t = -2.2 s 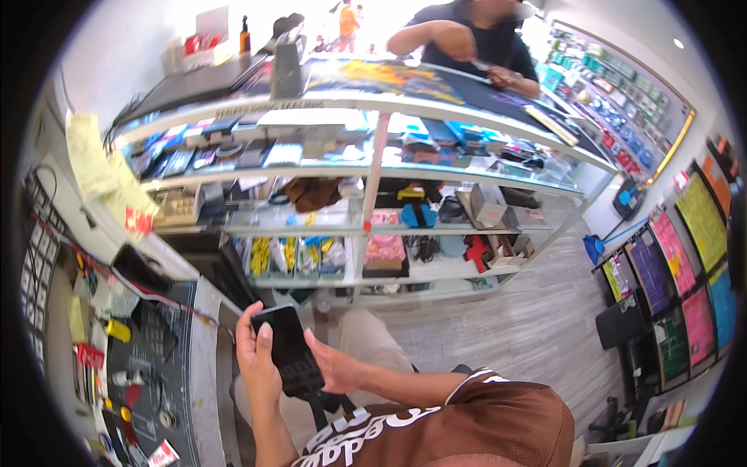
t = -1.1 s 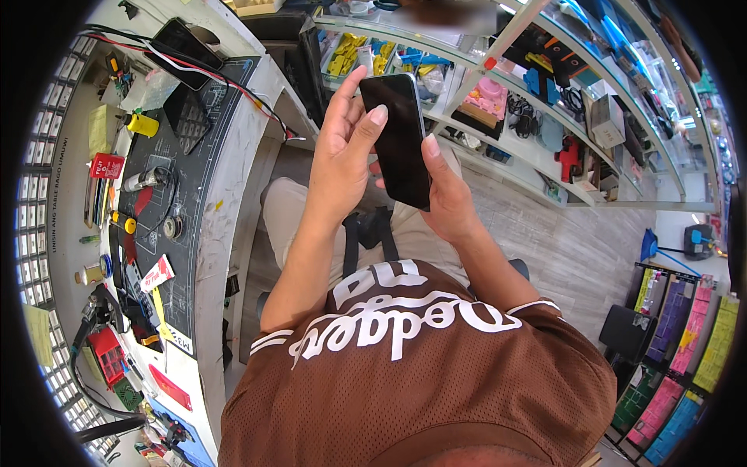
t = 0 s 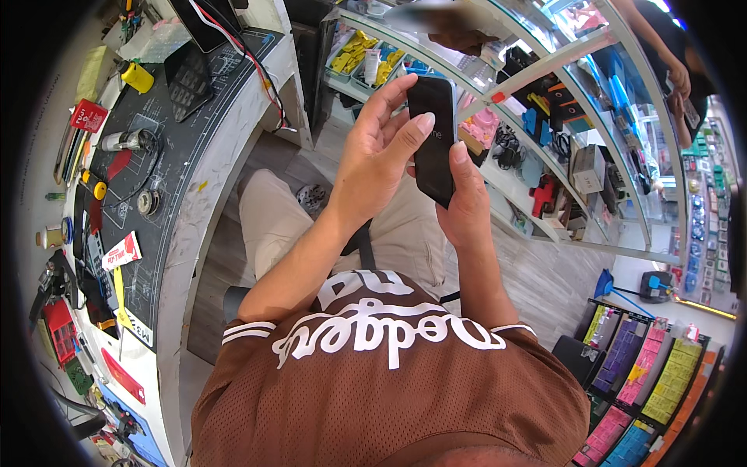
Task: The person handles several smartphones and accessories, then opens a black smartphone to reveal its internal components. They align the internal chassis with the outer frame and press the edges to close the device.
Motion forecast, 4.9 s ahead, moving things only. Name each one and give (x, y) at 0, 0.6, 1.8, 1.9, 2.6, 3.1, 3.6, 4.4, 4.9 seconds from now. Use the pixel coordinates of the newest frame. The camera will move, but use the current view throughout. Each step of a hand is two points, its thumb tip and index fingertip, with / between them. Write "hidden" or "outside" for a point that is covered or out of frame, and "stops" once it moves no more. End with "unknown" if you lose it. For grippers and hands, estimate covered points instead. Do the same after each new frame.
black-screen realme smartphone with shiny silver-blue back: (433, 138) (437, 147) (257, 196) (257, 194) (526, 94) (584, 78) (549, 59) hidden hidden
left hand: (430, 121)/(414, 79) (404, 105)/(407, 75) (236, 212)/(256, 183) (233, 212)/(255, 182) (322, 182)/(329, 166) (378, 190)/(377, 172) (367, 203)/(362, 185) (197, 220)/(206, 202) (118, 303)/(117, 288)
right hand: (461, 145)/(427, 126) (485, 146)/(420, 127) (279, 212)/(274, 208) (281, 208)/(274, 204) (542, 110)/(545, 91) (592, 84)/(591, 80) (562, 60)/(561, 64) (486, 98)/(484, 109) (232, 226)/(234, 235)

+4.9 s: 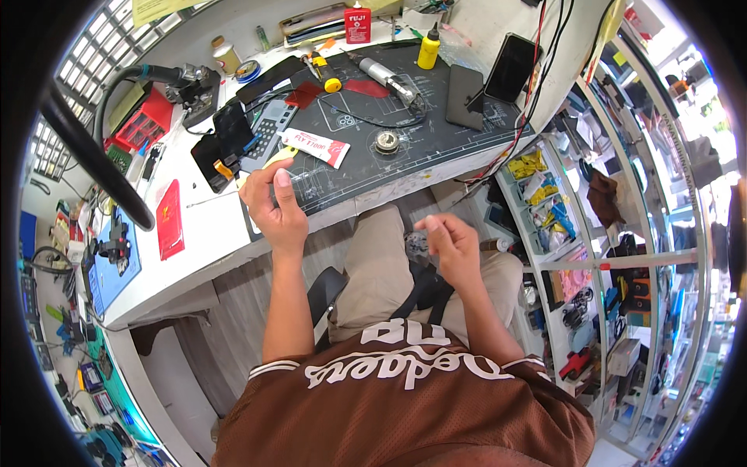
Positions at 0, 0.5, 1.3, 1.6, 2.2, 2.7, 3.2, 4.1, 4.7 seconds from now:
black smartphone with red tab and exposed internals: (465, 96) (465, 96) (459, 95) (452, 92) (468, 84) (454, 168) (442, 230) (453, 256) (459, 256)
left hand: (280, 172)/(285, 161) (306, 157)/(315, 145) (452, 78)/(423, 66) (449, 82)/(440, 85) (464, 74)/(459, 68) (447, 164)/(445, 147) (431, 207)/(432, 195) (444, 222)/(451, 215) (453, 220)/(459, 212)
right hand: (431, 222)/(419, 228) (489, 186)/(473, 198) (466, 109)/(482, 96) (464, 112)/(479, 96) (475, 94)/(467, 91) (458, 195)/(462, 180) (462, 255)/(463, 223) (481, 267)/(472, 261) (489, 263)/(478, 257)

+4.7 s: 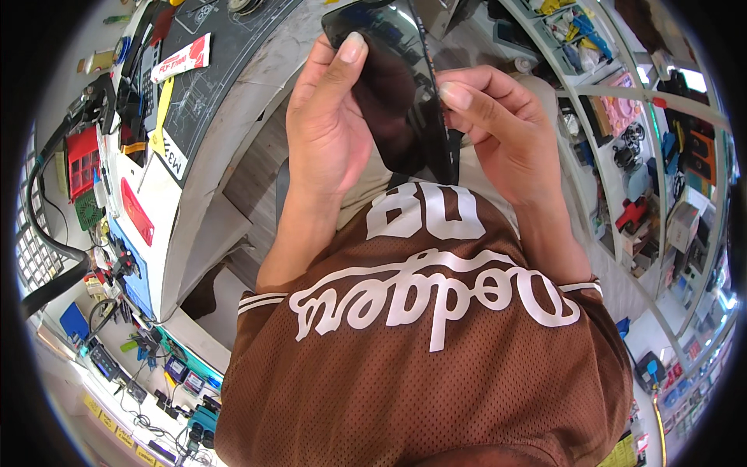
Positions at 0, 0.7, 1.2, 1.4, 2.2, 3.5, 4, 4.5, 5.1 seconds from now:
black smartphone with red tab and exposed internals: (394, 91) (409, 77) (382, 49) (353, 52) (296, 103) (223, 193) (234, 194) (229, 206) (293, 112)
left hand: (352, 41)/(371, 24) (379, 36)/(387, 29) (297, 13)/outside (255, 26)/(291, 9) (237, 102)/(243, 78) (183, 216)/(178, 190) (193, 220)/(188, 198) (189, 220)/(193, 195) (227, 106)/(242, 87)
right hand: (458, 89)/(437, 83) (464, 68)/(434, 66) (435, 25)/(366, 42) (412, 31)/(336, 66) (369, 99)/(341, 102) (254, 159)/(253, 171) (278, 155)/(275, 166) (250, 153)/(248, 162) (382, 92)/(378, 105)

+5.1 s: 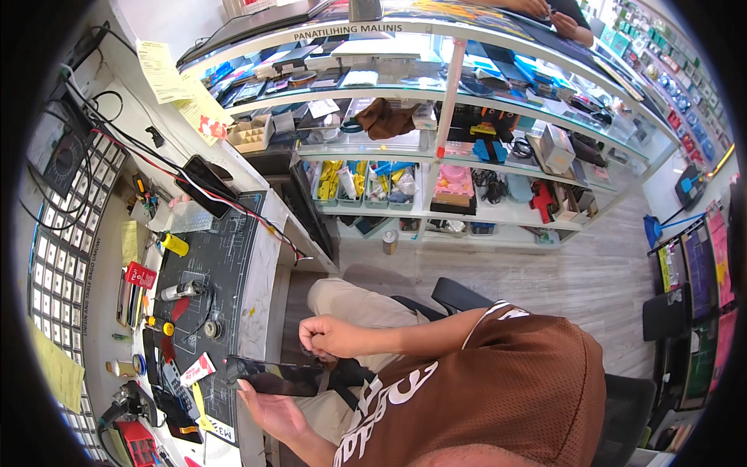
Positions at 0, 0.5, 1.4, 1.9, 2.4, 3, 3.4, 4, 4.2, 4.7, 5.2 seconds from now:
black smartphone with red tab and exposed internals: (274, 377) (292, 354) (300, 333) (324, 308) (337, 293) (343, 286) (340, 286) (343, 289) (341, 295) (348, 289) (341, 298)
gray smartphone with square camera module: hidden hidden (480, 76) (509, 94) (521, 126) (524, 145) (523, 146) (529, 150) stops
left hand: (239, 386)/(241, 375) (256, 357)/(259, 341) (267, 336)/(271, 321) (290, 311)/(291, 296) (303, 291)/(305, 276) (308, 284)/(309, 264) (306, 287)/(308, 270) (309, 289)/(308, 272) (307, 294)/(307, 276) (313, 285)/(315, 272) (305, 297)/(305, 280)
right hand: (309, 342)/(311, 349) (351, 283)/(357, 288) (485, 73)/(488, 75) (527, 98)/(518, 98) (534, 142)/(525, 133) (518, 149)/(522, 137) (517, 150)/(522, 138) (522, 154)/(530, 142) stops

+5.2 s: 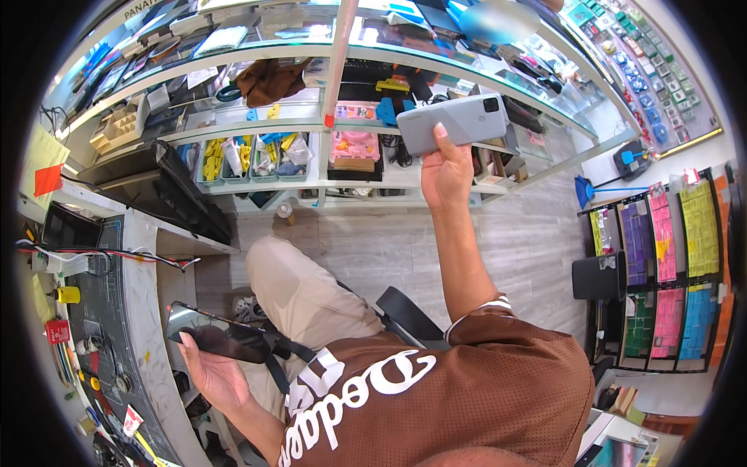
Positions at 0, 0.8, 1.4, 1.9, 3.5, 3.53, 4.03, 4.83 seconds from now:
black smartphone with red tab and exposed internals: (221, 335) (220, 319) (200, 322) (197, 353) outside outside outside (205, 440)
gray smartphone with square camera module: (453, 124) (444, 22) hidden hidden hidden hidden hidden hidden
left hand: (184, 344)/(179, 322) (188, 324)/(182, 306) (183, 327)/(177, 309) (169, 355)/(164, 339) outside outside outside (190, 463)/(183, 455)
right hand: (442, 129)/(451, 111) (445, 40)/(438, 27) (433, 47)/(428, 42) (378, 102)/(358, 99) outside outside outside (188, 406)/(191, 410)

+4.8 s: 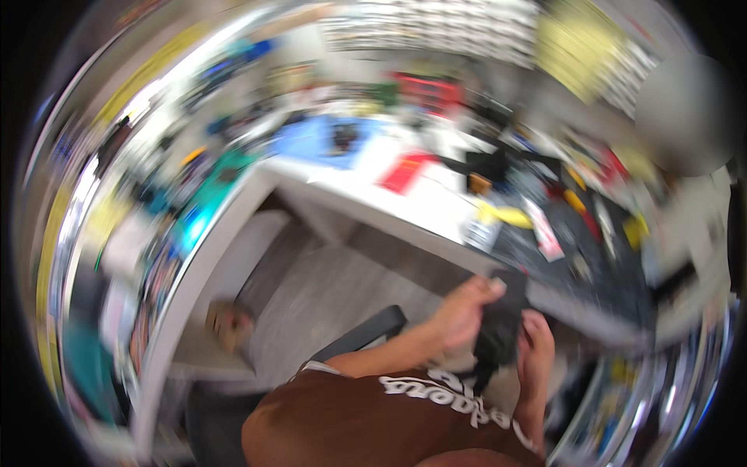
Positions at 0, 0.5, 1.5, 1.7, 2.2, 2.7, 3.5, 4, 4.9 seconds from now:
black smartphone with red tab and exposed internals: (502, 318) (553, 360) (526, 310) (503, 296) (499, 294) (533, 313) (523, 315) (529, 315) (530, 317)
small round metal spool: (583, 271) (583, 271) (583, 271) (583, 271) (617, 291) (624, 296) stops
left hand: (500, 286)/(507, 283) (569, 327)/(578, 335) (522, 279)/(535, 273) (495, 265)/(507, 258) (490, 264)/(503, 257) (534, 285)/(542, 278) (527, 285)/(529, 281) (536, 287)/(539, 283) (537, 297)/(550, 292)
right hand: (532, 323)/(524, 318) (543, 420)/(531, 424) (592, 317)/(594, 310) (576, 279)/(596, 276) (609, 286)/(622, 292) (611, 323)/(599, 315) (547, 336)/(516, 315) (552, 337)/(525, 313) (509, 349)/(540, 325)

